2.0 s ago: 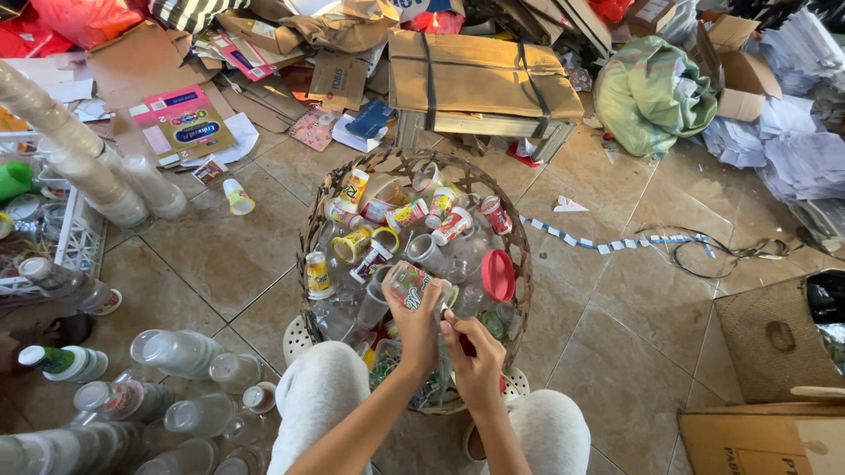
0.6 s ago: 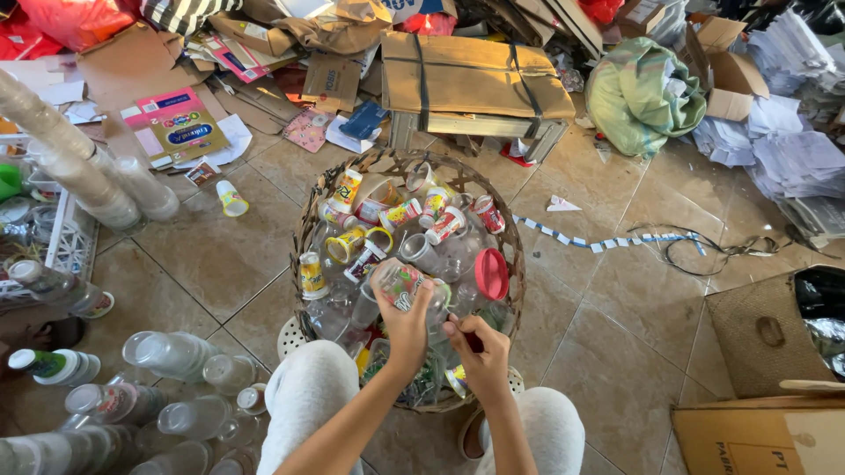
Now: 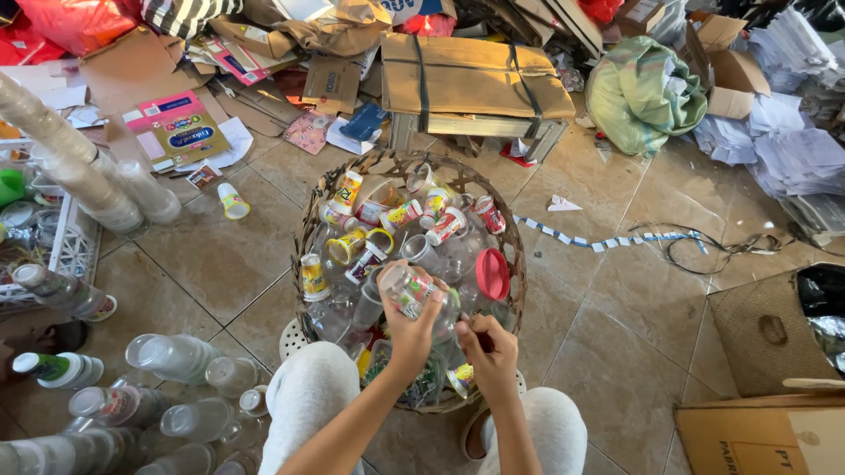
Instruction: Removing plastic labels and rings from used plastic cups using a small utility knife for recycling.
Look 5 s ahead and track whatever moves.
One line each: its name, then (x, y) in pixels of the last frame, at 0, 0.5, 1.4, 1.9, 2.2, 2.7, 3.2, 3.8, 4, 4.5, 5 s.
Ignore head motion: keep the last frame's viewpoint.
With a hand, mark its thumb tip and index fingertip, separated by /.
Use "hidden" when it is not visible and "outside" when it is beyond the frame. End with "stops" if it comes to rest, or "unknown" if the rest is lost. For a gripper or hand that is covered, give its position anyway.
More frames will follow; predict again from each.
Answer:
left hand: (440, 296)/(404, 261) (428, 280)/(409, 246) (420, 284)/(386, 255) (440, 296)/(407, 260) (439, 300)/(413, 257) (443, 298)/(422, 261) (422, 286)/(408, 256) (434, 289)/(414, 258) (438, 291)/(422, 263) (426, 287)/(412, 251) (410, 281)/(401, 243)
right hand: (461, 326)/(475, 343) (446, 331)/(460, 340) (440, 335)/(454, 344) (460, 327)/(472, 343) (466, 339)/(474, 347) (463, 332)/(476, 346) (445, 337)/(457, 344) (461, 329)/(469, 342) (467, 327)/(476, 343) (456, 330)/(467, 344) (447, 330)/(458, 335)

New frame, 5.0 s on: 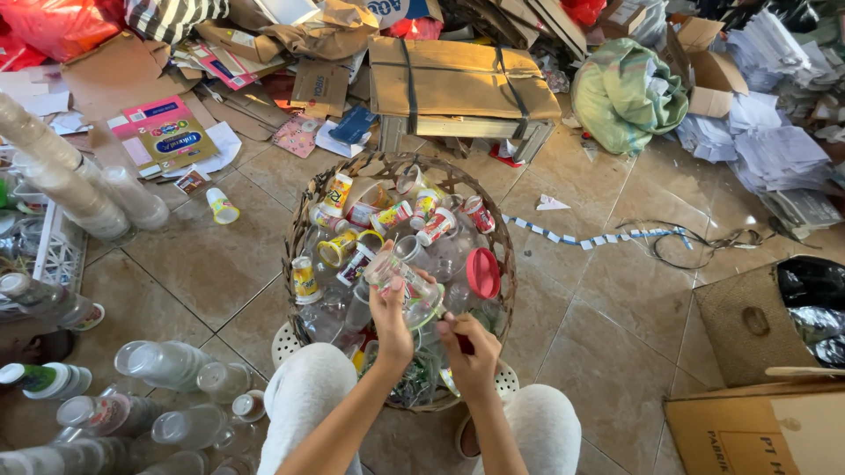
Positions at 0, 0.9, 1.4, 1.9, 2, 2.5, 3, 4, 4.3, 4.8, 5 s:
clear printed plastic cup with green rim: (404, 286) (392, 293) (395, 295) (413, 301) (405, 297) (401, 301) (406, 305) (427, 349) (419, 351) (414, 361) (410, 355)
small red utility knife: (461, 338) (446, 346) (456, 343) (472, 344) (464, 349) (464, 347) (463, 346) (477, 416) (476, 428) (489, 396) (487, 403)
left hand: (401, 281)/(391, 243) (404, 283)/(378, 265) (409, 286)/(386, 268) (427, 298)/(409, 271) (417, 293)/(400, 267) (417, 294)/(397, 272) (427, 304)/(402, 279) (440, 350)/(411, 308) (432, 355)/(395, 309) (428, 361)/(389, 323) (422, 358)/(386, 317)
right hand: (438, 329)/(450, 334) (421, 334)/(435, 342) (435, 331)/(449, 344) (454, 335)/(468, 347) (441, 344)/(455, 349) (443, 338)/(457, 351) (445, 337)/(453, 345) (448, 403)/(464, 407) (449, 413)/(461, 412) (462, 384)/(469, 393) (459, 394)/(470, 402)

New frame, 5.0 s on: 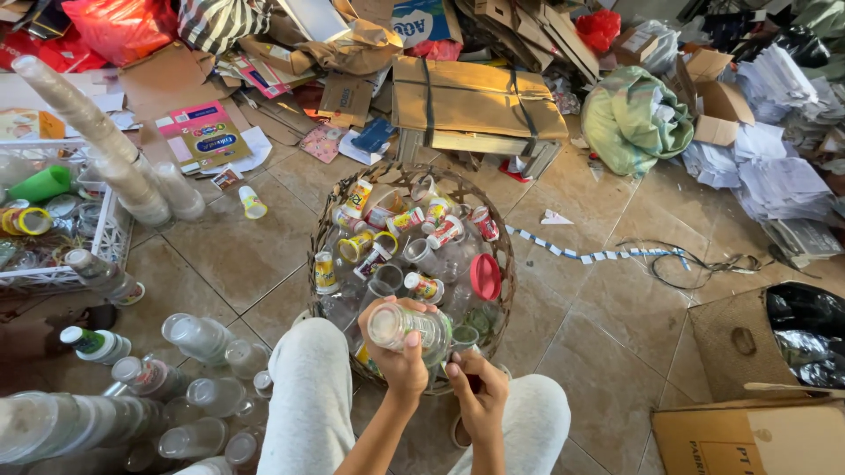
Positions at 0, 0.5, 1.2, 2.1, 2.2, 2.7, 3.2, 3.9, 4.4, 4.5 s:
clear printed plastic cup with green rim: (409, 330) (406, 333) (405, 331) (405, 325) (405, 326) (407, 327) (378, 317) (366, 309) (398, 319) (404, 323)
small red utility knife: (470, 377) (467, 372) (463, 372) (453, 369) (452, 370) (449, 373) (456, 352) (431, 370) (453, 354) (461, 357)
left hand: (418, 332)/(393, 301) (415, 333)/(390, 304) (410, 337)/(395, 303) (406, 325)/(402, 295) (406, 327)/(403, 298) (403, 324)/(407, 297) (373, 311)/(377, 285) (346, 296)/(365, 286) (387, 294)/(399, 304) (399, 296)/(410, 304)
right hand: (448, 369)/(457, 377) (447, 363)/(458, 375) (451, 364)/(458, 375) (447, 357)/(446, 364) (445, 359)/(444, 362) (445, 362)/(447, 346) (439, 345)/(443, 328) (415, 366)/(417, 357) (445, 344)/(443, 330) (453, 344)/(450, 332)

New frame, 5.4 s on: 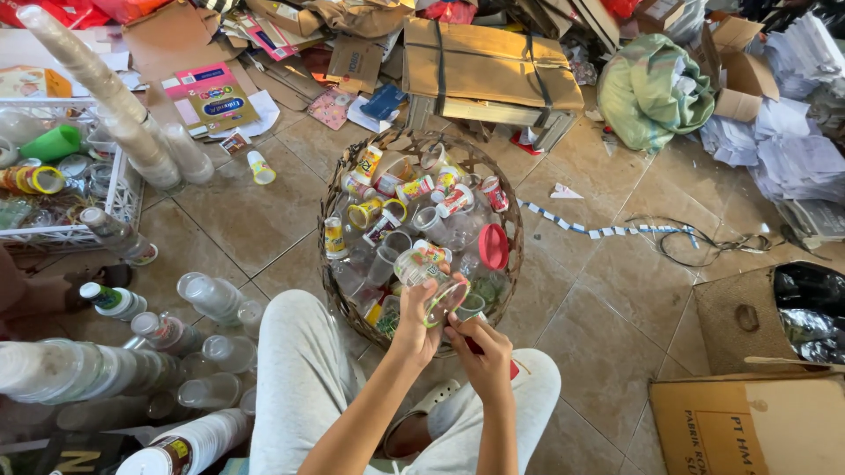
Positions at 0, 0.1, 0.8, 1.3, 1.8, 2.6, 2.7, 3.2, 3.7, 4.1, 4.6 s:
clear printed plastic cup with green rim: (430, 284) (434, 287) (437, 299) (436, 312) (432, 291) (427, 301) (427, 303) (428, 323) (417, 323) (395, 298) (367, 298)
small red utility knife: (469, 340) (472, 339) (474, 336) (479, 333) (477, 332) (466, 326) (465, 328) (462, 335) (452, 335) (453, 338) (450, 332)
left hand: (434, 282)/(436, 261) (439, 283)/(446, 270) (437, 287)/(441, 278) (439, 295)/(436, 293) (421, 282)/(437, 270) (429, 281)/(435, 284) (430, 284)/(436, 286) (435, 298)/(439, 302) (430, 304)/(433, 308) (410, 286)/(391, 282) (376, 276)/(365, 280)
right hand: (446, 332)/(451, 327) (451, 328)/(455, 325) (456, 328)/(460, 325) (467, 329)/(469, 322) (457, 325)/(463, 322) (451, 326)/(458, 325) (451, 327)/(460, 329) (450, 334)/(454, 331) (443, 331)/(443, 325) (438, 330)/(441, 328) (440, 331)/(436, 315)

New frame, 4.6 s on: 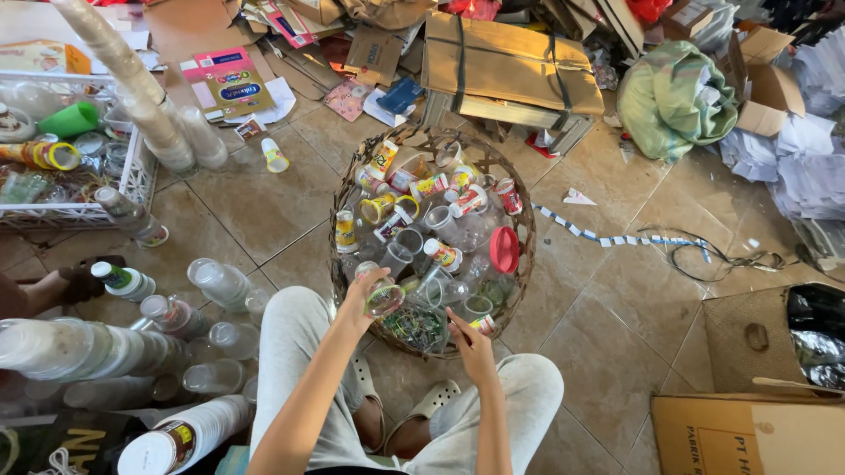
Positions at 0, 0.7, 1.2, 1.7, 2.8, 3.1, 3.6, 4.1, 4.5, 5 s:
clear printed plastic cup with green rim: (379, 292) (398, 284) (438, 267) (460, 290) (459, 297) (451, 293) (468, 300) (475, 309) (476, 312) (459, 290)
small red utility knife: (461, 330) (472, 331) (486, 327) (483, 339) (483, 351) (483, 342) (498, 353) (512, 346) (509, 347) (487, 353)
left hand: (389, 270)/(377, 273) (400, 260)/(399, 263) (467, 267)/(444, 255) (474, 289)/(473, 275) (476, 304)/(468, 286) (473, 298)/(463, 281) (491, 310)/(481, 292) (503, 317)/(492, 297) (505, 322)/(489, 300) (464, 280)/(470, 269)
right hand: (451, 329)/(447, 312) (458, 324)/(455, 315) (491, 314)/(485, 307) (462, 326)/(468, 325) (460, 346)/(469, 349) (462, 331)/(467, 329) (479, 340)/(483, 343) (502, 344)/(500, 342) (521, 329)/(510, 331) (464, 342)/(470, 338)

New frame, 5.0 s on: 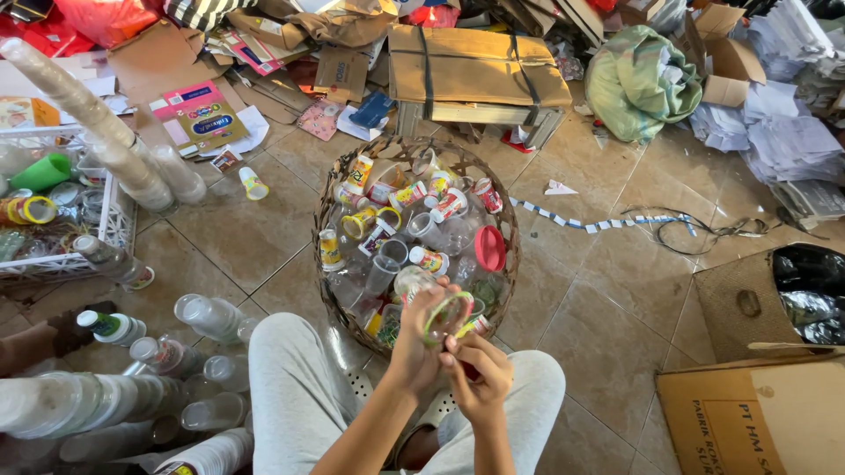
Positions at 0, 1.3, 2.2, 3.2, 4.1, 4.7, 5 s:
clear printed plastic cup with green rim: (432, 302) (409, 311) (339, 310) (425, 270) (421, 301) (401, 305) (406, 308)
small red utility knife: (465, 363) (449, 356) (451, 329) (474, 339) (467, 345) (446, 346) (452, 347)
left hand: (435, 292)/(441, 279) (402, 285)/(406, 277) (334, 285)/(339, 288) (433, 279)/(428, 236) (447, 306)/(432, 274) (419, 310)/(397, 269) (428, 312)/(409, 275)
right hand: (441, 354)/(447, 349) (429, 341)/(437, 338) (440, 327)/(435, 312) (450, 328)/(460, 326) (454, 340)/(463, 346) (430, 339)/(434, 345) (436, 339)/(439, 342)

